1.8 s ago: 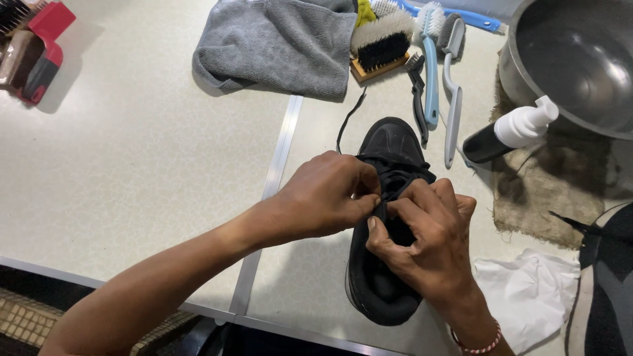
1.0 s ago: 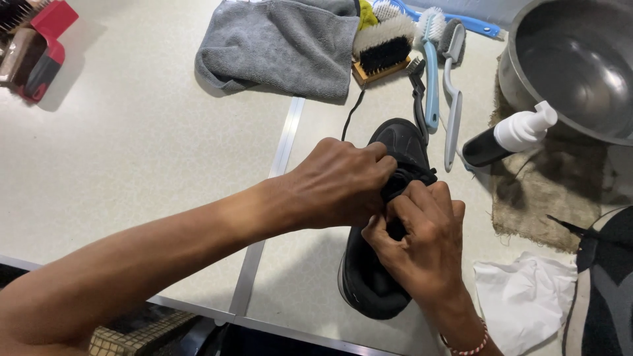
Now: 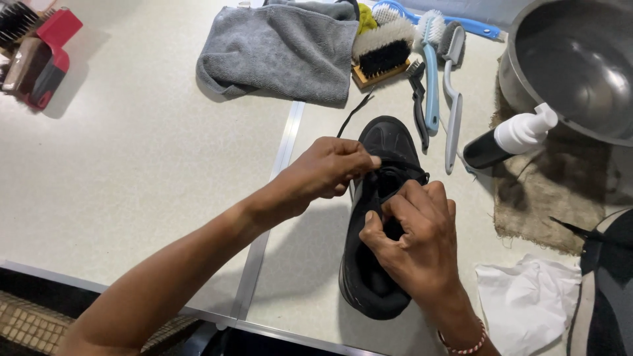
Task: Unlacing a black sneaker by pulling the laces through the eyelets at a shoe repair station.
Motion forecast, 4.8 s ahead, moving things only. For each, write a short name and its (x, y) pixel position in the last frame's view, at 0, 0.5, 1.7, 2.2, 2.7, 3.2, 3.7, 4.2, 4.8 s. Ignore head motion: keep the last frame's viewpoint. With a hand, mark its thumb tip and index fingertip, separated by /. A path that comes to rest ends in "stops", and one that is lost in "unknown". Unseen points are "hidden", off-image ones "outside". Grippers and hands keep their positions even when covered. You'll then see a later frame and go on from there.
black shoelace: (388, 168) (373, 169) (366, 163) (358, 162) (359, 154) (355, 161) (390, 174) (390, 174) (398, 186)
left hand: (376, 169)/(355, 176) (365, 163)/(354, 170) (339, 166)/(339, 164) (344, 129)/(340, 136) (315, 120)/(318, 88) (318, 145)/(326, 142) (384, 212)/(392, 164) (348, 197)/(374, 173) (368, 208)/(373, 195)
right hand: (374, 216)/(384, 225) (376, 215)/(388, 226) (375, 210)/(389, 227) (377, 210)/(390, 226) (379, 209)/(393, 227) (373, 212)/(390, 230) (414, 213)/(428, 183) (439, 213)/(440, 187) (418, 213)/(415, 188)

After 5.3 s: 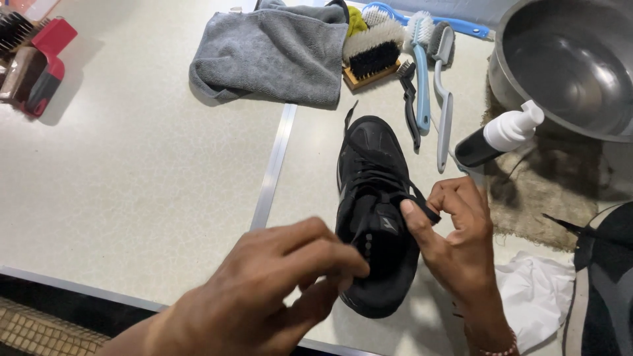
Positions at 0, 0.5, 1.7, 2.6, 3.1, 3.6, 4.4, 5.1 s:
black shoelace: (382, 184) (399, 202) (368, 185) (373, 183) (373, 181) (373, 180) (368, 183) (373, 179)
left hand: (337, 273)/(363, 265) (326, 324)/(338, 316) (354, 188)/(355, 185) (359, 187)/(355, 179) (357, 178)/(355, 183) (356, 182)/(355, 185) (358, 185)/(347, 187) (359, 182)/(348, 187)
right hand: (413, 203)/(436, 222) (576, 254)/(585, 279) (398, 219)/(395, 192) (397, 217)/(395, 190) (398, 214)/(395, 190) (404, 209)/(397, 191) (406, 209)/(394, 192) (420, 214)/(403, 193)

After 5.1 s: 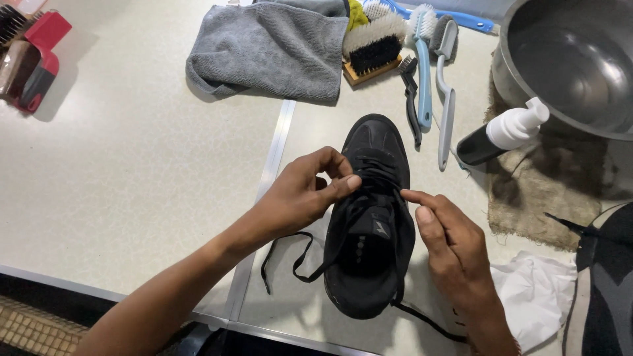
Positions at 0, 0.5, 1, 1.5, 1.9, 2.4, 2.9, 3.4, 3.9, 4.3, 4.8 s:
black shoelace: (373, 178) (380, 180) (381, 179) (376, 178) (381, 178) (379, 172) (379, 174) (385, 173) (384, 174) (388, 166) (392, 167)
left hand: (359, 180)/(347, 186) (350, 230)/(361, 213) (356, 224)/(367, 207) (351, 223)/(361, 195) (343, 225)/(357, 194) (344, 220)/(357, 189) (349, 222)/(359, 189) (340, 225)/(361, 194) (349, 224)/(362, 190) stops
right hand: (420, 214)/(404, 191) (409, 199)/(403, 190) (398, 197)/(392, 199) (389, 193)/(398, 203) (401, 183)/(413, 183) (405, 187)/(418, 203) (399, 192)/(403, 196) (411, 169)/(427, 177) (404, 189)/(428, 205) (434, 152)/(440, 165) (416, 177)/(435, 198)

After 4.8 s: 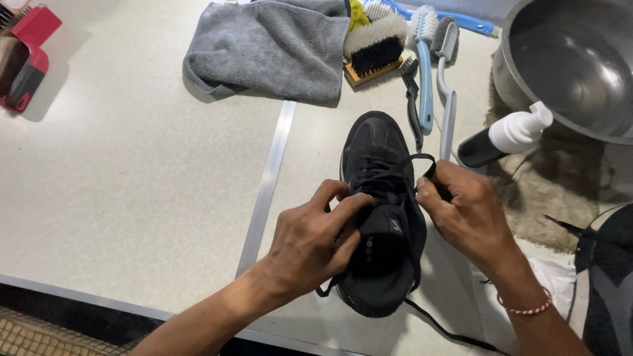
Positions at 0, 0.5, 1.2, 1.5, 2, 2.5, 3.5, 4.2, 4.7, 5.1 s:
black sneaker: (381, 214) (381, 214) (384, 215) (384, 214) (383, 214) (384, 215) (370, 216) (364, 221) stops
black shoelace: (398, 170) (400, 172) (408, 167) (408, 172) (409, 161) (406, 171) (398, 168) (387, 176) (385, 176) (388, 171)
left hand: (353, 226)/(368, 197) (357, 225)/(370, 196) (360, 229)/(370, 200) (363, 230)/(373, 201) (358, 232)/(369, 202) (361, 230)/(371, 202) (341, 218)/(356, 210) (346, 229)/(365, 210) (343, 231)/(363, 212) (337, 226)/(364, 203)
right hand: (422, 181)/(441, 202) (419, 183)/(428, 206) (452, 136)/(460, 145) (418, 188)/(415, 190) (462, 144)/(463, 148) (418, 188)/(415, 188) (438, 160)/(445, 161) (403, 206)/(398, 193) (413, 194)/(420, 203) (445, 215)/(438, 197)

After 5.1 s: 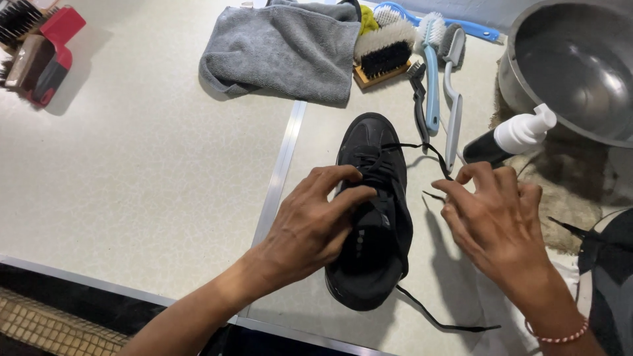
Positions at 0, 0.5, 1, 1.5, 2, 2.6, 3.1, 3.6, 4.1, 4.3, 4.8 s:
black sneaker: (370, 212) (369, 213) (373, 214) (383, 224) (386, 227) (384, 230) (378, 229) (377, 226) (370, 215) stops
black shoelace: (394, 168) (376, 173) (381, 173) (384, 181) (387, 184) (383, 185) (375, 184) (377, 180) (367, 166) (369, 171) (359, 158)
left hand: (345, 216)/(371, 194) (352, 182)/(355, 180) (364, 182)/(363, 182) (373, 180)/(357, 193) (379, 206)/(358, 200) (375, 184)/(360, 187) (368, 204)/(354, 190) (361, 179)/(346, 185) (355, 162)/(345, 162) (356, 190)/(350, 188) (330, 122)/(324, 132)
right hand: (449, 210)/(442, 194) (394, 229)/(403, 201) (409, 224)/(414, 197) (428, 227)/(419, 200) (430, 233)/(420, 204) (428, 234)/(418, 207) (425, 238)/(417, 210) (428, 244)/(419, 213) (406, 240)/(415, 209) (340, 302)/(368, 267) (349, 280)/(381, 306)

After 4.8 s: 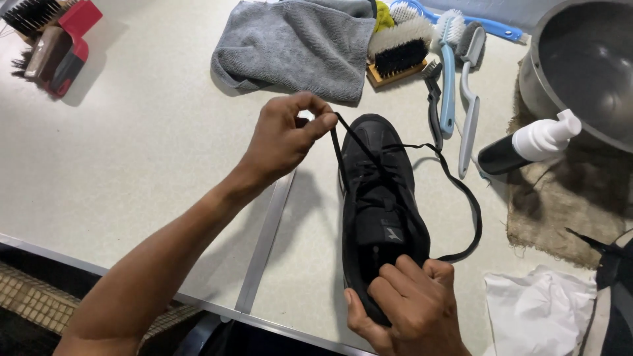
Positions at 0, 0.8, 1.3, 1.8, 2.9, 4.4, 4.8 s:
black shoelace: (370, 158) (375, 164) (358, 148) (379, 163) (352, 166) (386, 163) (394, 166)
left hand: (341, 121)/(335, 131) (363, 174)/(352, 186) (309, 83)/(307, 85) (364, 184)/(361, 177) (239, 102)/(221, 51) (394, 309)/(403, 300) (379, 176)/(378, 168)
right hand: (355, 284)/(387, 312) (345, 277)/(379, 303) (344, 281)/(379, 304) (344, 277)/(378, 302) (345, 289)/(384, 310) (394, 201)/(413, 219) (440, 220)/(448, 239)

